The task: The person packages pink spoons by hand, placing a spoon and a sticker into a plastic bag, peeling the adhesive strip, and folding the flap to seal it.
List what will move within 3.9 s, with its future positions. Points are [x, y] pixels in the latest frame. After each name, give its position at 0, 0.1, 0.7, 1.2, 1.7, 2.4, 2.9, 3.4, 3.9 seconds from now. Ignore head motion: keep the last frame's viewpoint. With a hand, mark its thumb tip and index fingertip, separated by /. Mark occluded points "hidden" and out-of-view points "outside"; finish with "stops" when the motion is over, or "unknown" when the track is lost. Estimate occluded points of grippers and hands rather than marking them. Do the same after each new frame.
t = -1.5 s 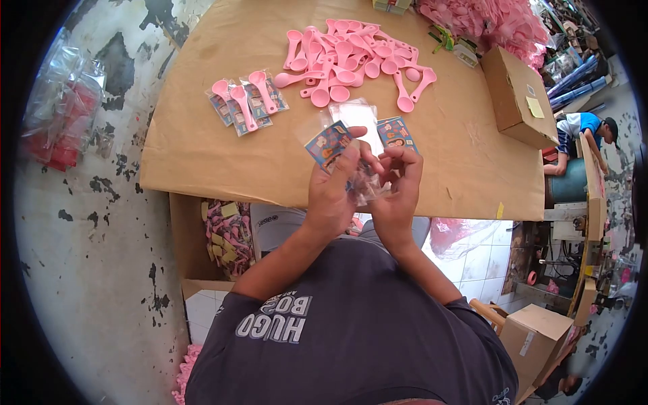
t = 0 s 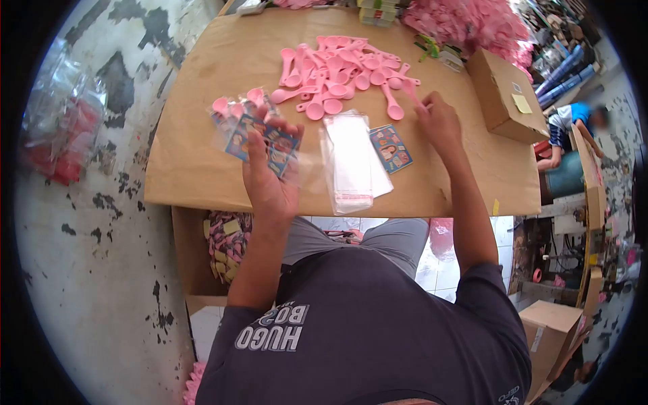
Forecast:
blue illustrated sticker card: [262, 145] [249, 140] [314, 132] [339, 158] [334, 151] [389, 164] [372, 187] [385, 200] [378, 193]
clear plastic bag: [273, 151] [261, 146] [317, 136] [345, 165] [338, 155] [389, 164] [374, 179] [388, 192] [378, 191]
pink plastic spoon: [414, 95] [415, 105] [358, 171] [336, 151] [328, 142] [409, 146] hidden hidden hidden
left hand: [250, 130]/[264, 107] [231, 127]/[246, 101] [302, 118]/[317, 99] [334, 141]/[352, 124] [331, 127]/[349, 119] [347, 138]/[362, 126] [378, 164]/[372, 135] [387, 185]/[389, 143] [379, 172]/[378, 159]
right hand: [418, 104]/[426, 103] [420, 115]/[424, 114] [389, 184]/[380, 172] [368, 181]/[385, 175] [388, 192]/[394, 177] [402, 165]/[404, 144] [404, 153]/[418, 130] [403, 151]/[407, 138] [485, 143]/[486, 143]

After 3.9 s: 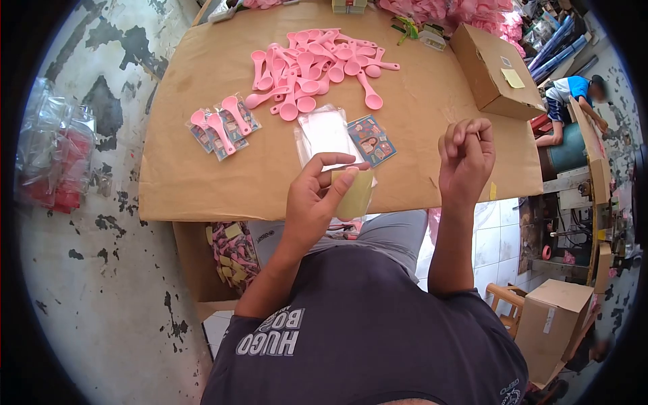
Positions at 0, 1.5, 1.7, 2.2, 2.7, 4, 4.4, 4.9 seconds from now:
blue illustrated sticker card: [352, 193] [363, 184] [356, 184] [231, 123] [213, 122] stops
clear plastic bag: [352, 190] [363, 184] [356, 184] [231, 123] [213, 122] stops
pink plastic spoon: hidden hidden [354, 167] [225, 121] [212, 119] stops
blue illustrated sticker card: [371, 141] [371, 141] [371, 141] [371, 141] [386, 130] [393, 150] [403, 143] [441, 126]
clear plastic bag: hidden hidden hidden hidden [325, 159] [316, 149] [298, 169] [309, 169]
left hand: [351, 171]/[352, 156] [359, 181]/[355, 154] [348, 192]/[353, 169] [221, 146]/[223, 121] [245, 140]/[241, 133] [297, 146]/[293, 152] [295, 164]/[291, 146] [296, 172]/[306, 161]
right hand: [469, 126]/[470, 126] [378, 172]/[388, 147] [367, 182]/[374, 155] [380, 143]/[396, 132] [384, 132]/[394, 136] [396, 150]/[389, 148] [405, 147]/[397, 146] [458, 128]/[444, 120]

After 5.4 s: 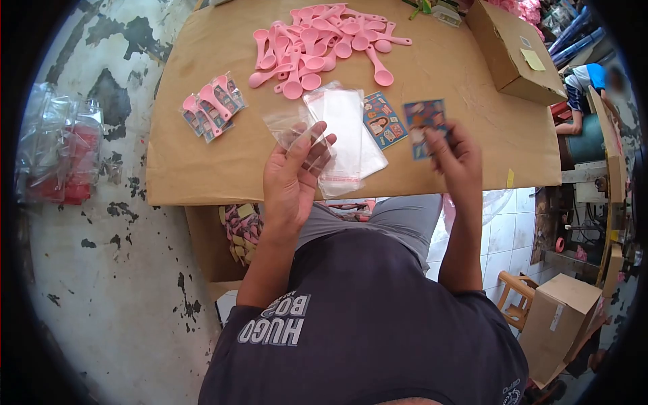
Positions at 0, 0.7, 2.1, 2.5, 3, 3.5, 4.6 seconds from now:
blue illustrated sticker card: [426, 129] [362, 159] [331, 161] [322, 147] [252, 152] [250, 155] [282, 144]
clear plastic bag: [300, 140] [304, 134] [350, 170] [347, 161] [262, 153] [262, 158] [286, 143]
pink plastic spoon: [389, 38] [389, 38] [389, 38] [389, 38] [389, 38] [394, 51] [327, 161]
left hand: [302, 137]/[305, 121] [321, 139]/[322, 118] [322, 135]/[308, 87] [333, 137]/[325, 94] [243, 135]/[249, 119] [243, 144]/[254, 124] [261, 129]/[289, 104]
right hand: [437, 126]/[431, 123] [371, 165]/[367, 159] [345, 165]/[354, 164] [336, 157]/[363, 152] [388, 67]/[388, 55] [405, 53]/[410, 50] [361, 186]/[355, 172]

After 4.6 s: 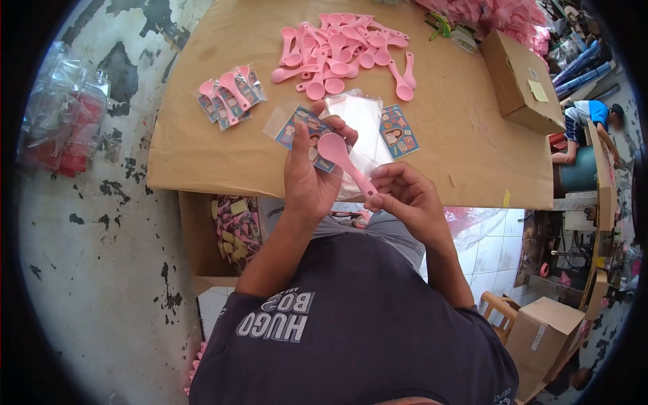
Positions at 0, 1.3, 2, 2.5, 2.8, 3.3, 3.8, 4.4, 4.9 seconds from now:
blue illustrated sticker card: [308, 140] [349, 145] [383, 175] [381, 183] [389, 187] [393, 192] [384, 188] [393, 190] [390, 190]
clear plastic bag: [308, 141] [355, 156] [385, 164] [386, 176] [394, 179] [401, 183] [392, 178] [400, 181] [395, 181]
pink plastic spoon: [346, 163] [344, 138] [387, 149] hidden hidden hidden hidden hidden hidden
left hand: [292, 122]/[318, 102] [339, 116]/[367, 108] [385, 154]/[383, 131] [384, 169]/[380, 130] [391, 172]/[393, 132] [397, 182]/[401, 145] [391, 175]/[390, 134] [397, 179]/[397, 140] [396, 173]/[399, 138]
right hand: [380, 189]/[374, 175] [399, 171]/[401, 152] [392, 167]/[400, 135] [403, 140]/[407, 124] [412, 144]/[418, 129] [449, 128]/[457, 121] [413, 142]/[415, 129] [421, 145]/[427, 137] [426, 139]/[435, 130]

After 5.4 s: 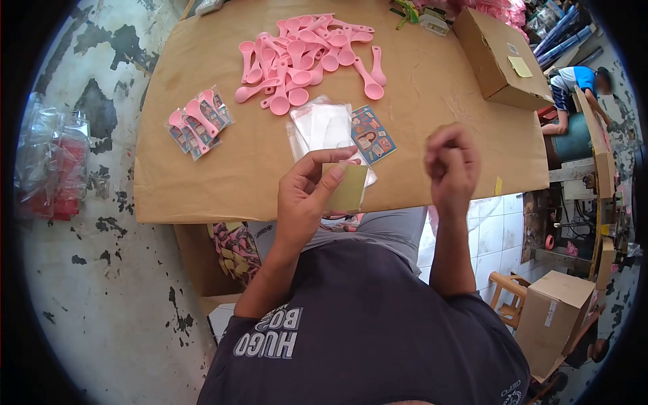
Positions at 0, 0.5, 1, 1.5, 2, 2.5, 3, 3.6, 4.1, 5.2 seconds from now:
blue illustrated sticker card: [344, 188] [351, 184] [352, 195] [359, 190] [228, 121] [215, 116] stops
clear plastic bag: [344, 186] [351, 184] [352, 195] [359, 190] [228, 121] [215, 116] stops
pink plastic spoon: hidden [354, 160] [313, 146] [269, 133] [227, 121] [213, 111] stops
clear plastic bag: hidden hidden hidden hidden [326, 156] [324, 155] [326, 164] [320, 159] [325, 162] [388, 131]
left hand: [342, 164]/[348, 151] [335, 166]/[339, 149] [328, 179]/[333, 173] [336, 175]/[330, 146] [224, 128]/[223, 111] [201, 142]/[211, 113] [314, 161]/[321, 169] [318, 168]/[307, 179] [321, 172]/[306, 185] [305, 172]/[299, 165]
right hand: [441, 141]/[435, 142] [375, 160]/[369, 155] [381, 171]/[372, 175] [371, 174]/[384, 154] [395, 151]/[399, 140] [336, 173]/[342, 162] [349, 168]/[350, 161] [337, 179]/[336, 168] [333, 166]/[339, 145] [407, 111]/[407, 92]

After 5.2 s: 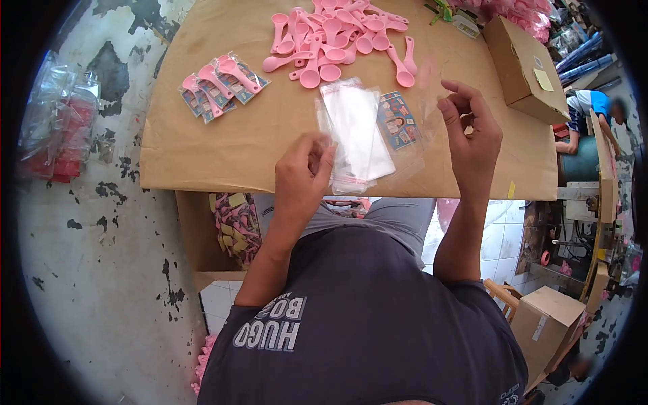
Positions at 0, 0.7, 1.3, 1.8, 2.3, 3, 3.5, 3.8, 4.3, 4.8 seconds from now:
clear plastic bag: [423, 116] [449, 134] [359, 158] [340, 143] [325, 145] [325, 141] [333, 130] [329, 133] [326, 133] [348, 133]
blue illustrated sticker card: [397, 120] [397, 120] [397, 120] [397, 120] [399, 115] [414, 121] [395, 152] [397, 141] [380, 143] [378, 136]
left hand: [332, 147]/[326, 140] [366, 176]/[368, 158] [347, 123]/[393, 148] [344, 143]/[354, 131] [325, 138]/[331, 128] [330, 134]/[333, 122] [335, 121]/[337, 104] [333, 124]/[335, 105] [334, 125]/[335, 107] [358, 125]/[358, 109]
right hand: [444, 100]/[446, 83] [462, 119]/[467, 103] [385, 146]/[380, 121] [401, 128]/[419, 102] [394, 126]/[414, 92] [416, 127]/[432, 125] [403, 159]/[398, 152] [402, 147]/[398, 143] [389, 154]/[386, 146] [400, 148]/[397, 134]

